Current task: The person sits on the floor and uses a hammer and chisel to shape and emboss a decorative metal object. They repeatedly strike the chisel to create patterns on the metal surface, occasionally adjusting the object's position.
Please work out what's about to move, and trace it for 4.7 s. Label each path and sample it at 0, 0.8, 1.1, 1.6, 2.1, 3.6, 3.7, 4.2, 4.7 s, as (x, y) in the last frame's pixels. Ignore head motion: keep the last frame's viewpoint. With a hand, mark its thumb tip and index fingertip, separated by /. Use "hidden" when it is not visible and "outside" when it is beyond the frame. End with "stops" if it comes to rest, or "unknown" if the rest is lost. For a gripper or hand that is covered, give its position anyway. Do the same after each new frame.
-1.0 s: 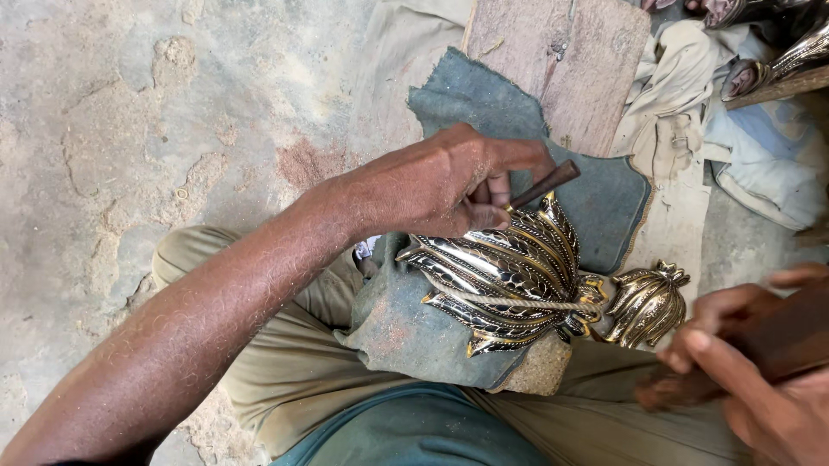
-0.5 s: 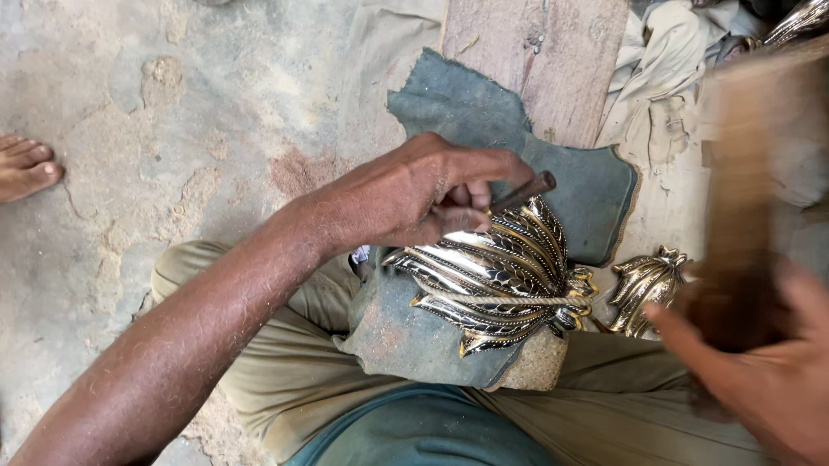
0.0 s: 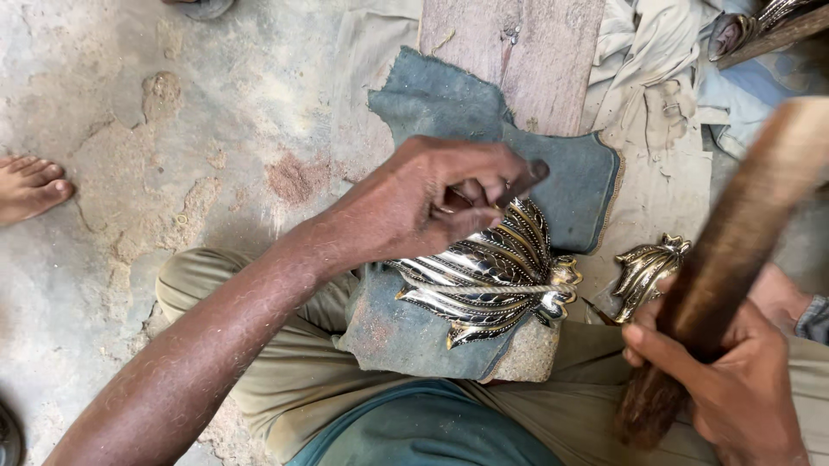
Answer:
dark metal chisel: (518, 186) (552, 210) (558, 220) (553, 224) (559, 228) (602, 227) (607, 228) (570, 159) (433, 141)
wooden mallet stick: (719, 265) (759, 298) (734, 297) (663, 304) (777, 324) (716, 321) (748, 304) (703, 307) (662, 299)
left hand: (502, 214)/(529, 184) (495, 231)/(563, 193) (519, 239)/(581, 213) (520, 241)/(577, 212) (515, 238)/(578, 216) (570, 249)/(604, 217) (555, 240)/(618, 212) (550, 204)/(585, 161) (441, 186)/(440, 151)
right hand: (634, 335)/(656, 292) (662, 377)/(703, 327) (660, 366)/(714, 323) (645, 372)/(682, 338) (650, 358)/(693, 338) (672, 372)/(678, 308) (700, 393)/(718, 311) (657, 359)/(660, 320) (610, 362)/(617, 319)

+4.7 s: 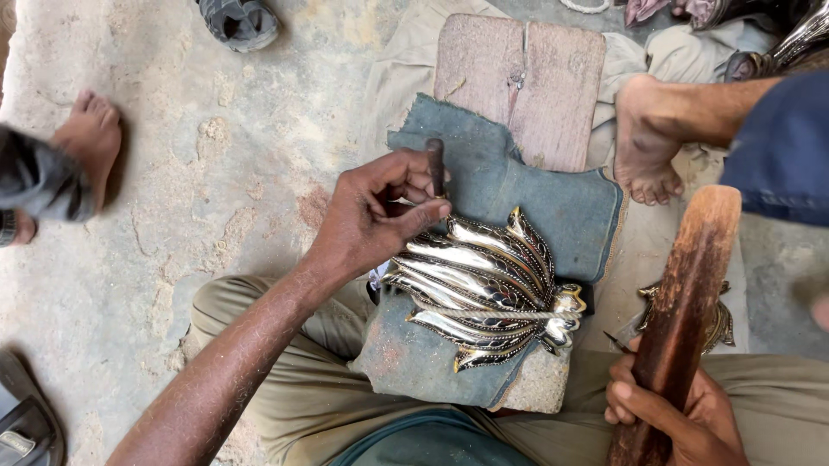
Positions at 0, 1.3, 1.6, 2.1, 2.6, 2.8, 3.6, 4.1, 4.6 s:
dark metal chisel: (437, 171) (513, 203) (511, 207) (513, 208) (507, 210) (513, 210) (515, 216) (517, 214) (510, 212)
wooden mallet stick: (679, 324) (682, 220) (687, 229) (769, 217) (676, 243) (680, 243) (796, 214) (686, 246) (796, 214)
left hand: (444, 211)/(443, 180) (492, 231)/(526, 184) (492, 230)/(524, 187) (491, 232)/(527, 187) (487, 231)/(523, 194) (484, 230)/(525, 196) (484, 240)/(525, 206) (483, 239)/(525, 205) (477, 234)/(516, 203)
right hand: (625, 387)/(634, 344) (727, 291)/(732, 237) (729, 302)/(733, 248) (717, 301)/(745, 253) (715, 298)/(720, 248) (711, 302)/(721, 248) (771, 266)/(777, 257) (752, 286)/(756, 248) (724, 286)/(742, 269)

